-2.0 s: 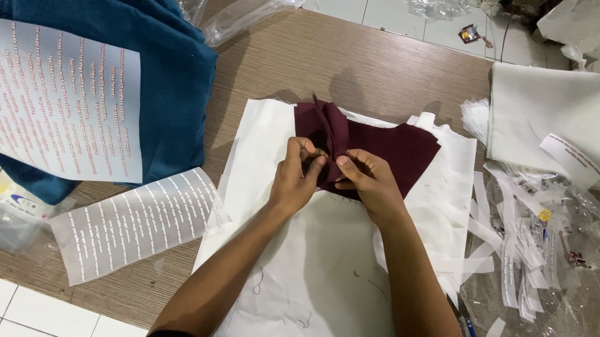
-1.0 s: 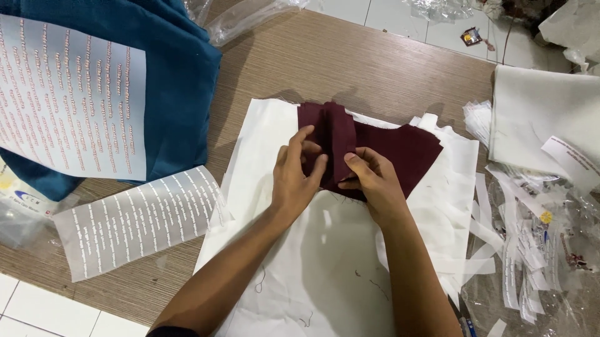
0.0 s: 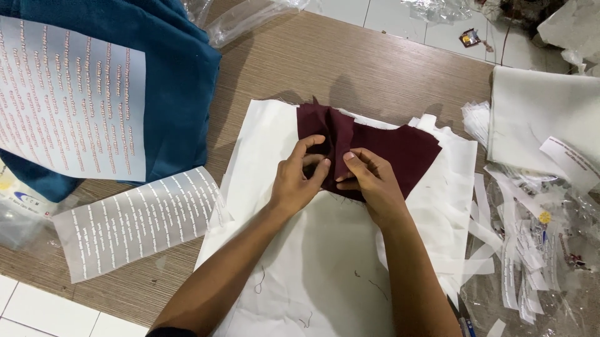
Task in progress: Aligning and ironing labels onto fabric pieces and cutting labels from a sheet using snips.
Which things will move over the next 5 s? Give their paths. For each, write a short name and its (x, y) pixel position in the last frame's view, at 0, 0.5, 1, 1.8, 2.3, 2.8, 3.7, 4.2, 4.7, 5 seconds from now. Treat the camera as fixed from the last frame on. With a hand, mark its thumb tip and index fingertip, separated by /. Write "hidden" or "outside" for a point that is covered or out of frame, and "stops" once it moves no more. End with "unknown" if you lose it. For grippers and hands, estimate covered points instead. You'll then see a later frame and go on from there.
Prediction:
left hand: (325, 162)/(319, 143) (335, 168)/(318, 134) (316, 155)/(315, 135) (323, 159)/(325, 141) (341, 170)/(324, 132) (320, 159)/(330, 155) (323, 157)/(323, 135) (320, 158)/(304, 133) (320, 168)/(325, 160) (326, 182)/(326, 167)
right hand: (345, 152)/(337, 158) (336, 158)/(335, 159) (349, 153)/(339, 156) (350, 151)/(341, 156) (345, 153)/(339, 160) (348, 150)/(343, 156) (339, 180)/(331, 147) (347, 168)/(342, 147) (369, 170)/(366, 163) (377, 212)/(375, 182)

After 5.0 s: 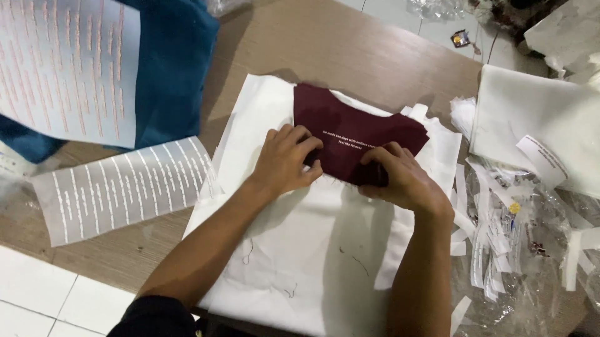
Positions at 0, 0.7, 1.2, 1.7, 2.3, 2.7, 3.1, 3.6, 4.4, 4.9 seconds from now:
stack of maroon fabric pieces: (354, 137) (350, 150) (367, 177) stops
narrow translucent label sheet: (126, 189) (126, 189) (112, 195) (134, 181) (277, 250) (313, 287) (319, 302) (317, 318) (319, 307) (304, 327)
blue-handled thread snips: (434, 295) (434, 295) (434, 295) (434, 299) (479, 331) (404, 327) (398, 320) outside outside outside
left hand: (318, 162)/(318, 148) (313, 152)/(312, 148) (197, 167)/(200, 149) (154, 161)/(151, 153) (287, 235)/(282, 220) (330, 273)/(304, 278) (327, 331)/(331, 336) (319, 306)/(331, 300) (336, 287)/(325, 285) (337, 303)/(317, 292)
right hand: (364, 194)/(365, 165) (407, 180)/(418, 169) (498, 295)/(496, 287) (432, 309)/(448, 294) outside (384, 320)/(388, 306) (377, 325)/(391, 302) outside outside outside

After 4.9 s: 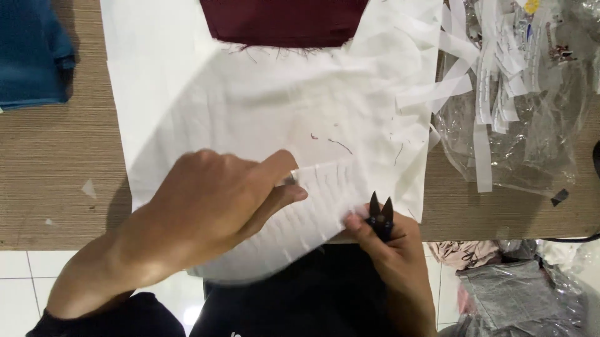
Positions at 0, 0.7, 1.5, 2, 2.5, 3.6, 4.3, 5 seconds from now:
narrow translucent label sheet: (286, 225) (272, 202) (269, 196) (269, 194) (268, 199) (275, 209) (277, 215) (275, 219)
blue-handled thread snips: (381, 219) (398, 208) (364, 201) (362, 199) (363, 196) (358, 195) (354, 193) (349, 188)
left hand: (299, 193)/(276, 189) (314, 165)/(297, 172) (306, 164)/(292, 171) (307, 164)/(289, 171) (309, 169)/(295, 174) (317, 181)/(296, 187) (320, 188)/(303, 192) (327, 180)/(318, 190)
right hand: (350, 220)/(345, 220) (402, 193)/(378, 202) (369, 199)/(362, 229) (365, 199)/(370, 231) (366, 195)/(370, 229) (363, 195)/(374, 224) (359, 192)/(375, 223) (355, 188)/(370, 222)

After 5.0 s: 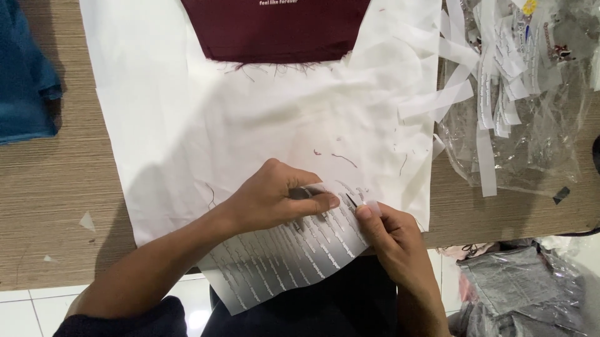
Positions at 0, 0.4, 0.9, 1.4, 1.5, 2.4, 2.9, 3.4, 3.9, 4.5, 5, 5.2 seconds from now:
narrow translucent label sheet: (283, 245) (283, 249) (285, 249) (284, 258) (284, 258) (285, 258) (283, 239) (287, 231) (287, 231) (287, 234) stops
blue-handled thread snips: (354, 203) (350, 202) (349, 201) (342, 199) (342, 199) (366, 220) (401, 213) (379, 232) (376, 229) (373, 226) (368, 224) (367, 224)
left hand: (336, 205)/(326, 214) (337, 211)/(331, 217) (340, 202)/(305, 213) (339, 210)/(336, 217) (340, 211)/(334, 220) (342, 208)/(316, 221) (332, 205)/(329, 203) (332, 200)/(331, 198) (333, 201)/(330, 199) (334, 206)/(333, 200) (337, 209)/(331, 209) (337, 211)/(334, 207)
right hand: (362, 207)/(380, 240) (358, 205)/(370, 237) (357, 205)/(373, 238) (350, 204)/(351, 232) (349, 203)/(349, 230) (349, 219)/(347, 228) (414, 211)/(386, 233) (388, 233)/(394, 265) (385, 233)/(391, 265) (383, 230)/(393, 262) (376, 230)/(387, 259) (374, 229)/(380, 256)

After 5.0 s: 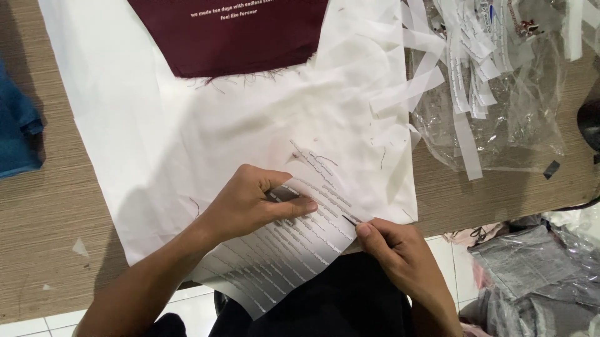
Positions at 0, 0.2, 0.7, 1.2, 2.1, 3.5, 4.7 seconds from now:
narrow translucent label sheet: (270, 243) (271, 244) (273, 248) (275, 249) (274, 255) (265, 274) (222, 309)
blue-handled thread snips: (353, 222) (353, 222) (345, 217) (341, 214) (333, 207) (314, 200) (347, 176)
small translucent label strips: (313, 161) (313, 161) (313, 161) (313, 161) (313, 161) (313, 161) (299, 170)
left hand: (315, 210)/(310, 211) (315, 213)/(313, 209) (319, 215)/(316, 213) (321, 214)/(320, 212) (323, 215)/(323, 213) (320, 215)/(289, 226) (253, 292)/(278, 284)
right hand: (361, 226)/(376, 254) (360, 226)/(369, 252) (353, 222)/(364, 247) (350, 218)/(367, 244) (342, 212)/(359, 237) (324, 202)/(333, 228) (327, 183)/(345, 173)

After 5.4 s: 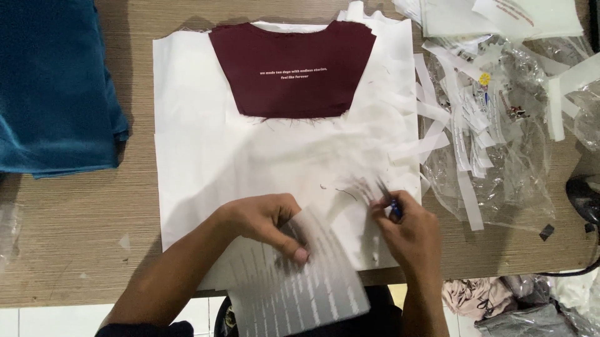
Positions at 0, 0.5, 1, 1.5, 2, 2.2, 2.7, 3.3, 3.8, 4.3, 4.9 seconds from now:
stack of maroon fabric pieces: (293, 71) (293, 71) (256, 71) (236, 69) (9, 112) outside outside hidden hidden hidden hidden
narrow translucent label sheet: (286, 276) (291, 254) (296, 248) (296, 248) (296, 248) (296, 248) (296, 248) (308, 243) (311, 231) stops
blue-handled thread snips: (391, 201) (383, 108) (290, 60) (277, 68) (277, 82) (299, 84) (341, 118) (422, 212) (413, 223) (377, 235) (376, 236)
left hand: (297, 260)/(314, 259) (327, 230)/(325, 215) (273, 135)/(265, 103) (259, 126)/(232, 83) outside outside (32, 190)/(32, 182) (343, 208)/(335, 203) (341, 207)/(331, 212) (333, 212)/(331, 214) (334, 213)/(332, 216)
right hand: (370, 210)/(379, 206) (360, 106)/(366, 134) (279, 63)/(279, 54) (254, 85)/(265, 89) (246, 99)/(244, 94) (271, 99)/(273, 107) (321, 122)/(323, 144) (393, 215)/(387, 200) (425, 211)/(395, 228) (386, 237)/(385, 267) (383, 237)/(395, 269)

